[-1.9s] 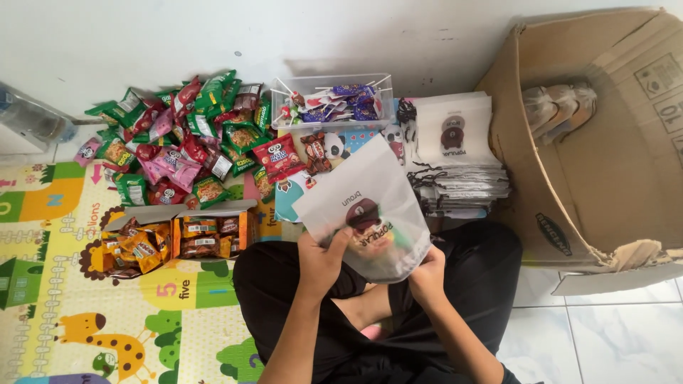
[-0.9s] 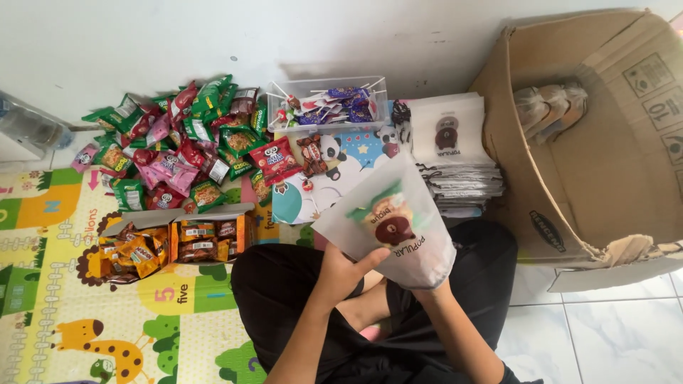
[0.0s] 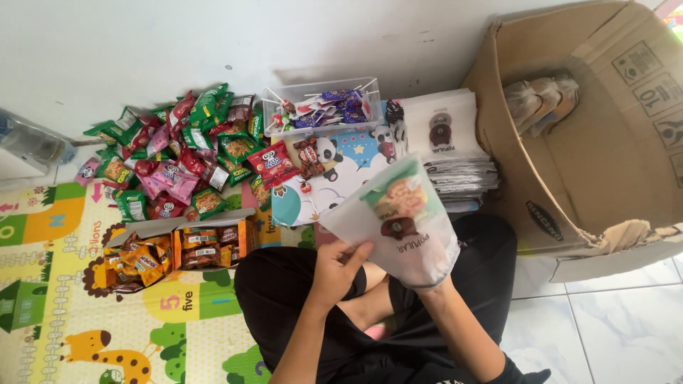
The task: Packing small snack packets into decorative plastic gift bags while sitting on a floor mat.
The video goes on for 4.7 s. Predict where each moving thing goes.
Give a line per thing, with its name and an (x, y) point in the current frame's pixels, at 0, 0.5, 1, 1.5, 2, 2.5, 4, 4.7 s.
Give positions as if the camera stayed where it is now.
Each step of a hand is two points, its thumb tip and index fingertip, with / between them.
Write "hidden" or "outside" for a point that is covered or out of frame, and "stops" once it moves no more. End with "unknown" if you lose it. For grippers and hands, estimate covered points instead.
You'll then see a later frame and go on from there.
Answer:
frosted drawstring gift bag with bear print: (395, 223) (373, 207) (362, 179) (360, 177) stops
green snack packet: (399, 198) (376, 181) (370, 161) stops
red snack packet: (272, 164) (272, 164) (272, 164) (272, 164) (272, 164) (272, 164) (351, 274) (381, 236)
left hand: (377, 243)/(372, 258) (366, 239)/(362, 233) (337, 196)/(330, 183) (355, 227)/(353, 202) (349, 218)/(336, 201) (351, 226)/(333, 216) (350, 221)/(342, 206) (347, 215)/(353, 207)
right hand: (400, 241)/(407, 221) (389, 229)/(394, 207) (378, 214)/(380, 207) (372, 234)/(370, 210) (376, 232)/(363, 231) (282, 192)/(274, 178) (352, 251)/(350, 260) (398, 224)/(392, 232)

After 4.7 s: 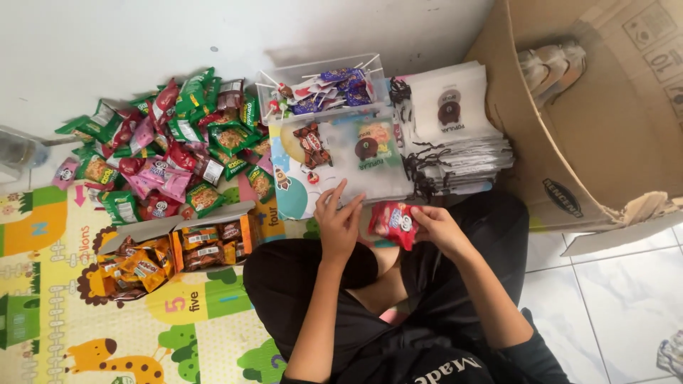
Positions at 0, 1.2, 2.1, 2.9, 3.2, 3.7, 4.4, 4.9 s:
frosted drawstring gift bag with bear print: (366, 160) (364, 163) (367, 164) (368, 168) (369, 168) (381, 173) stops
green snack packet: (375, 143) (375, 143) (373, 144) (372, 148) (374, 148) (387, 155) (389, 151) (393, 151)
red snack packet: (394, 223) (359, 175) (360, 163) (355, 158) (356, 158) (368, 168) hidden hidden
left hand: (359, 204)/(365, 195) (377, 207)/(384, 182) (386, 206)/(386, 181) (389, 210)/(392, 188) (391, 210)/(385, 185) (406, 216)/(399, 194) (397, 160)/(377, 137) (392, 172)/(395, 149)
right hand: (410, 209)/(404, 217) (383, 192)/(370, 186) (379, 178)/(366, 174) (375, 173)/(362, 171) (377, 170)/(356, 171) (389, 174)/(366, 178) (420, 188)/(404, 181) (422, 184)/(397, 183)

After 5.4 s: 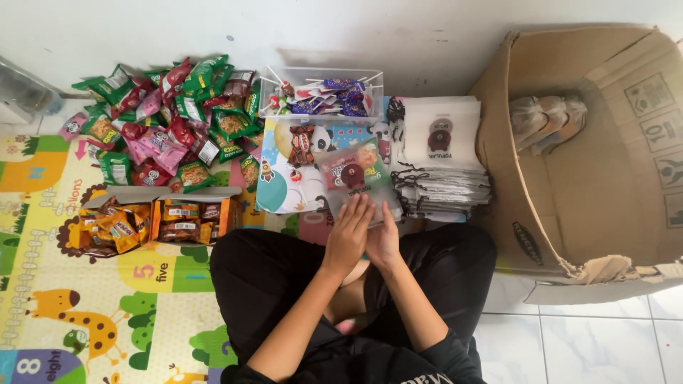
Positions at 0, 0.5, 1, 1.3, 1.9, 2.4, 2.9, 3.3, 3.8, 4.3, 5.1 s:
red snack packet: (344, 175) (345, 175) (346, 171) (343, 170) (334, 164) (334, 164) (334, 164) (334, 164) (339, 172) stops
small red lollipop: (296, 176) (296, 176) (296, 176) (296, 176) (297, 175) (322, 224) (376, 241) (376, 216) hidden hidden hidden
left hand: (361, 225)/(374, 204) (349, 227)/(360, 198) (329, 231)/(342, 204) (332, 227)/(340, 207) (331, 227)/(327, 219) (329, 223)/(330, 210) (336, 221)/(339, 207) (350, 218)/(356, 207) (363, 227)/(369, 217) (363, 232)/(370, 221) (315, 230)/(325, 198)
right hand: (384, 200)/(359, 197) (393, 203)/(378, 187) (350, 249)/(344, 253) (336, 185)/(340, 167) (290, 180)/(289, 165) (313, 229)/(322, 215) (379, 246)/(385, 239) (380, 228)/(381, 223) (380, 201)/(375, 192) (370, 214)/(367, 201) (377, 226)/(378, 196)

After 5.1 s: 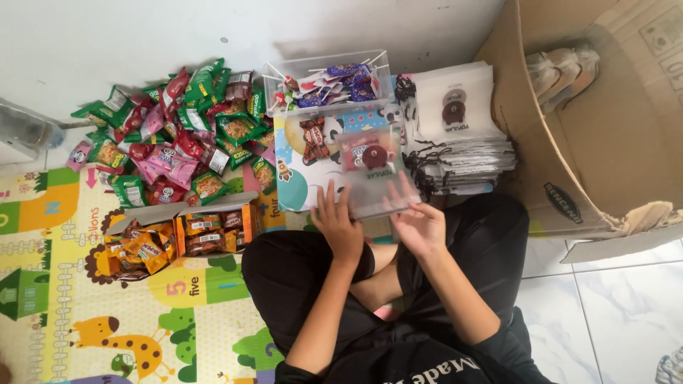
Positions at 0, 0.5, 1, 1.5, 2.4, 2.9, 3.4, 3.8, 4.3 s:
frosted drawstring gift bag with bear print: (376, 171) (373, 165) (373, 165) (373, 165) (370, 161) (372, 161) (373, 164) (372, 166) (362, 156)
green snack packet: (383, 150) (383, 147) (383, 147) (383, 147) (383, 147) (379, 141) (379, 143) (375, 145) (368, 137)
red snack packet: (362, 155) (360, 150) (360, 150) (360, 150) (360, 150) (355, 149) (357, 152) (354, 153) (346, 143)
brown wrapped chocolate snack: (314, 140) (314, 140) (317, 135) (374, 222) (377, 231) (386, 203) (379, 189) (373, 182) (358, 168)
left hand: (342, 220)/(348, 186) (351, 204)/(338, 180) (331, 145)/(304, 140) (386, 232)/(364, 217) (350, 205)/(354, 200) (359, 209)/(369, 203) (370, 210)/(379, 204) (374, 209)/(380, 206) (367, 207)/(360, 187)
right hand: (407, 206)/(402, 176) (387, 226)/(374, 213) (379, 254)/(367, 243) (390, 244)/(383, 223) (381, 226)/(386, 206) (389, 206)/(396, 195) (376, 200)/(380, 195) (371, 184)/(379, 177) (364, 198)/(367, 176)

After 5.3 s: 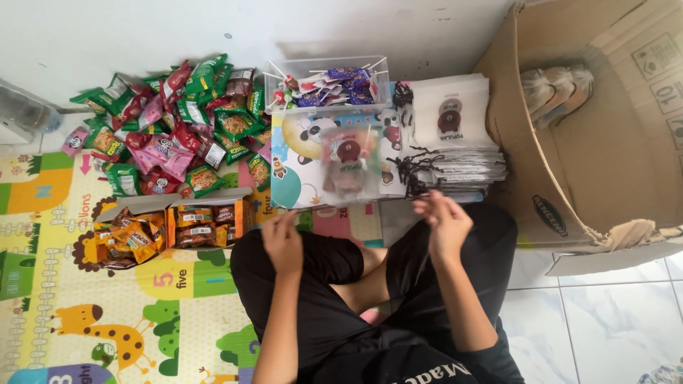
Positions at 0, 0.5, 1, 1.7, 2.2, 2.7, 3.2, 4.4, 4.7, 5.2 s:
frosted drawstring gift bag with bear print: (351, 162) (305, 190) (300, 186) (310, 176) (318, 178) (331, 178) (341, 192) (339, 194) (344, 208) (348, 206)
green snack packet: (365, 147) (318, 207) (302, 206) (301, 194) (309, 198) (323, 199) (325, 200) (318, 204) (325, 207) (326, 207)
red snack packet: (340, 147) (328, 167) (315, 187) (323, 174) (327, 175) (340, 176) (354, 190) (345, 188) (351, 202) (355, 203)
left hand: (290, 217)/(295, 212) (247, 226)/(229, 217) (318, 224)/(303, 208) (299, 218)/(297, 208) (297, 222)/(292, 205) (305, 219)/(304, 208) (288, 222)/(283, 212) (290, 203)/(291, 201) (295, 203)/(298, 201) (296, 200)/(302, 202)
right hand: (434, 193)/(430, 195) (375, 212)/(374, 199) (347, 196)/(349, 176) (345, 193)/(351, 172) (356, 196)/(356, 188) (367, 201)/(368, 199) (353, 238)/(355, 229) (351, 232)/(347, 231) (405, 196)/(408, 183) (399, 180)/(386, 174)

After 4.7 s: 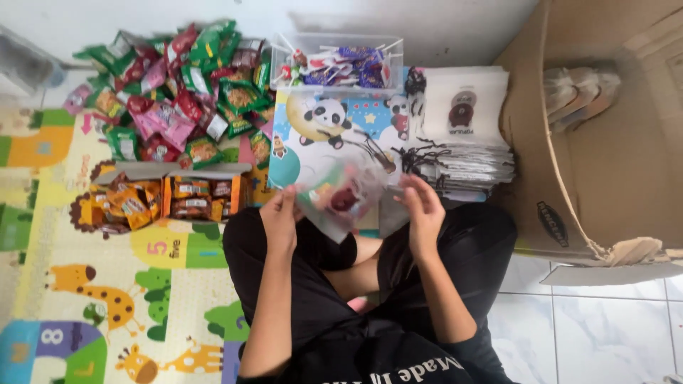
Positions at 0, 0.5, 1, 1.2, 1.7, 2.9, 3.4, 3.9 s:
frosted drawstring gift bag with bear print: (343, 195) (347, 194) (336, 187) (322, 180) (329, 175) (341, 174) (341, 175) (328, 181)
green snack packet: (323, 192) (324, 192) (320, 196) (308, 189) (318, 187) (331, 186) (330, 189) (316, 194)
red snack packet: (351, 190) (354, 191) (345, 190) (335, 182) (341, 175) (354, 175) (353, 175) (339, 182)
left hand: (294, 185)/(297, 183) (294, 182)/(301, 184) (285, 193)/(287, 192) (276, 195)/(279, 194) (291, 199)/(298, 199) (326, 211)/(320, 205) (317, 211)/(332, 214) (288, 211)/(293, 199)
right hand: (407, 190)/(412, 177) (403, 173)/(390, 165) (362, 205)/(373, 193) (373, 215)/(385, 216) (352, 209)/(343, 216) (359, 212)/(357, 210) (367, 207)/(357, 216) (357, 218)/(346, 225)

